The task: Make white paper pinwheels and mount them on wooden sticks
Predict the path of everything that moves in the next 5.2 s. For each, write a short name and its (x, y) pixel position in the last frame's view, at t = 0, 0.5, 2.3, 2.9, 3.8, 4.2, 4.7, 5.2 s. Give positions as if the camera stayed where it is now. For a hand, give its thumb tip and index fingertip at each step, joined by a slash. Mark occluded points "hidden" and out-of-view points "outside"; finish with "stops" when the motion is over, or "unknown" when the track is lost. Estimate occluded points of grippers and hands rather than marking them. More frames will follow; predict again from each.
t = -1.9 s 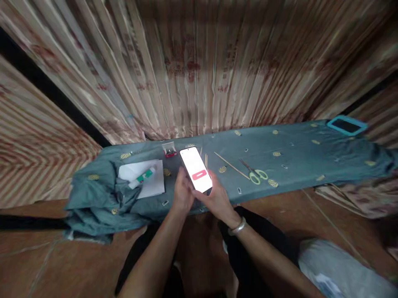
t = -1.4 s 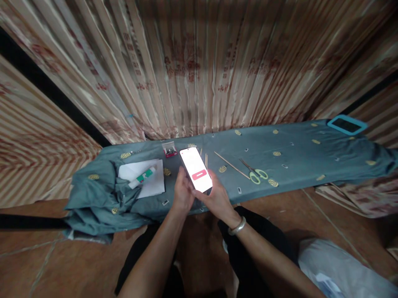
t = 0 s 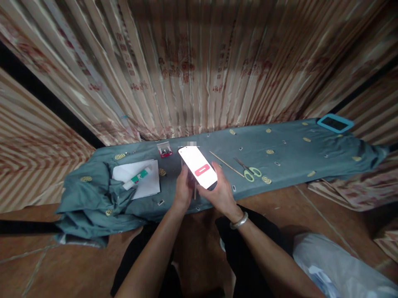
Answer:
black smartphone: (198, 166) (242, 155) (304, 147) (304, 150) stops
green and white glue stick: (137, 178) (137, 178) hidden (137, 176) (139, 155) stops
single wooden stick: (228, 165) (228, 165) (228, 165) (228, 165) (228, 165) (221, 159) (204, 168) hidden
bunch of wooden sticks: hidden (192, 172) (192, 172) (192, 172) (192, 172) (192, 172) (192, 172) (185, 176)
left hand: (186, 163)/(195, 162) (184, 165)/(190, 164) (160, 165)/(156, 162) (137, 181)/(138, 172) (136, 159)/(142, 152) (178, 184)/(180, 171) (159, 191)/(160, 177) (149, 196)/(157, 187)
right hand: (199, 185)/(212, 161) (242, 170)/(259, 153) (297, 149)/(315, 145) (210, 170)/(212, 156) (204, 172)/(202, 162) (218, 161)/(220, 152) (204, 164)/(201, 164) (181, 171)/(181, 167)

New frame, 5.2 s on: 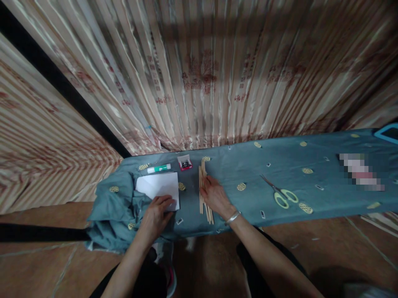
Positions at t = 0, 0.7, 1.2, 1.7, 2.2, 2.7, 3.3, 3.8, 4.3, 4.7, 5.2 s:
bunch of wooden sticks: (205, 193) (200, 191) (196, 195) stops
green-handled scissors: (280, 194) (280, 194) (276, 188) (243, 193) (235, 190) stops
left hand: (169, 211)/(176, 201) (169, 204)/(174, 201) (167, 202)/(172, 201) (173, 201)/(174, 199) (183, 180)/(185, 169) (180, 175)/(180, 165) (179, 176)/(180, 165) (174, 210)/(174, 198) (174, 207)/(178, 205) (168, 203)/(172, 202) (169, 205)/(173, 205)
right hand: (202, 187)/(201, 182) (204, 188)/(199, 186) (264, 183)/(265, 179) (237, 183)/(232, 179) (187, 164)/(191, 163) (189, 160)/(189, 165) (189, 160)/(188, 163) (192, 162)/(192, 163) (214, 188)/(211, 185) (222, 195)/(218, 192) (207, 203)/(200, 201)

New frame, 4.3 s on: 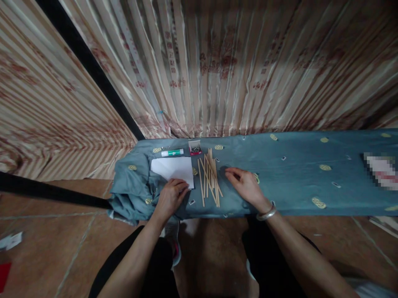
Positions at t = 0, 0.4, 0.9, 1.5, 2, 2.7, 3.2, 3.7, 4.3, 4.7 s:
bunch of wooden sticks: (210, 178) (210, 178) (210, 178) (210, 178) (210, 178) (210, 178) (210, 178) (221, 185) (209, 166) (209, 175)
white square paper sheet: (175, 171) (175, 169) (176, 170) (175, 171) (173, 171) (172, 171) (182, 164) (232, 147) (285, 149) (282, 147)
white square paper sheet: hidden hidden hidden hidden hidden hidden (187, 183) (182, 174) stops
left hand: (187, 188)/(190, 186) (182, 184)/(185, 183) (183, 185)/(186, 186) (181, 187)/(184, 188) (178, 189)/(179, 188) (173, 185)/(177, 188) (181, 181)/(171, 163) (223, 189)/(226, 176) (212, 184)/(218, 178) (242, 179)/(248, 174)
right hand: (227, 173)/(223, 171) (235, 181)/(230, 178) (220, 186)/(214, 184) (197, 209)/(194, 206) (186, 181)/(190, 183) (183, 181)/(191, 185) (193, 170)/(193, 172) (257, 153)/(255, 155) (308, 159)/(306, 160) (306, 158)/(304, 158)

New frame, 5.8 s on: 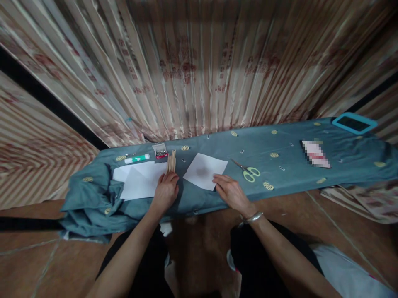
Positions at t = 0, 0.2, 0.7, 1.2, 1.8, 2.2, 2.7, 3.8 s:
left hand: (176, 185)/(181, 178) (188, 190)/(194, 176) (197, 185)/(200, 185) (211, 184)/(212, 182) (194, 181)/(195, 167) (205, 191)/(206, 176) stops
right hand: (217, 184)/(210, 183) (216, 189)/(210, 188) (222, 187)/(216, 182) (218, 185)/(213, 184) (213, 165)/(212, 164) (212, 163)/(211, 164) (212, 163)/(212, 163) (207, 172)/(213, 160)

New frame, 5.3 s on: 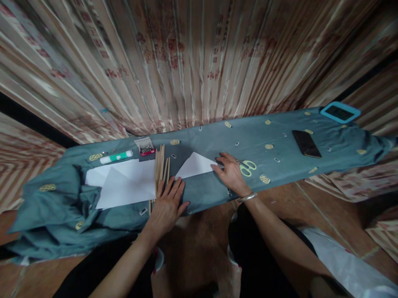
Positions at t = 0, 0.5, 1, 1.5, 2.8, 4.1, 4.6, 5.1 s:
white square paper sheet: (196, 166) (213, 147) (202, 168) (203, 175) (199, 182) stops
left hand: (187, 200)/(185, 183) (192, 195)/(189, 175) (201, 185)/(207, 180) (198, 190)/(203, 187) (186, 188)/(188, 175) (203, 208)/(202, 186) (203, 208)/(202, 187) (192, 213)/(196, 193)
right hand: (213, 166)/(215, 160) (229, 159)/(228, 159) (210, 189)/(208, 187) (222, 181)/(215, 177) (213, 182)/(211, 178) (209, 180)/(208, 169) (208, 187)/(209, 169) (227, 183)/(228, 169)

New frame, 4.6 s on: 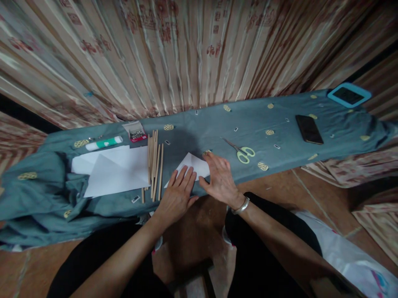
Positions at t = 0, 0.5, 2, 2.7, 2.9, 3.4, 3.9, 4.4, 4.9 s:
green-handled scissors: (241, 151) (241, 151) (241, 151) (241, 151) (241, 151) (241, 151) (240, 151) (240, 151) (216, 153)
white square paper sheet: (192, 168) (194, 169) (201, 165) (199, 161) (200, 162) (197, 160) (199, 160) (188, 154) (161, 138)
left hand: (197, 195)/(196, 174) (186, 201)/(189, 181) (175, 200)/(178, 183) (191, 172)/(187, 162) (194, 172)/(191, 168) (184, 159)/(183, 171) (190, 171)/(187, 166) (177, 157)/(172, 152) (147, 143)/(142, 138)
right hand: (203, 175)/(204, 156) (222, 171)/(224, 156) (222, 165)/(223, 166) (223, 162)/(225, 162) (224, 162)/(225, 162) (220, 158)/(221, 157) (226, 152)/(224, 150) (243, 156)/(242, 152) (219, 158)/(213, 154)

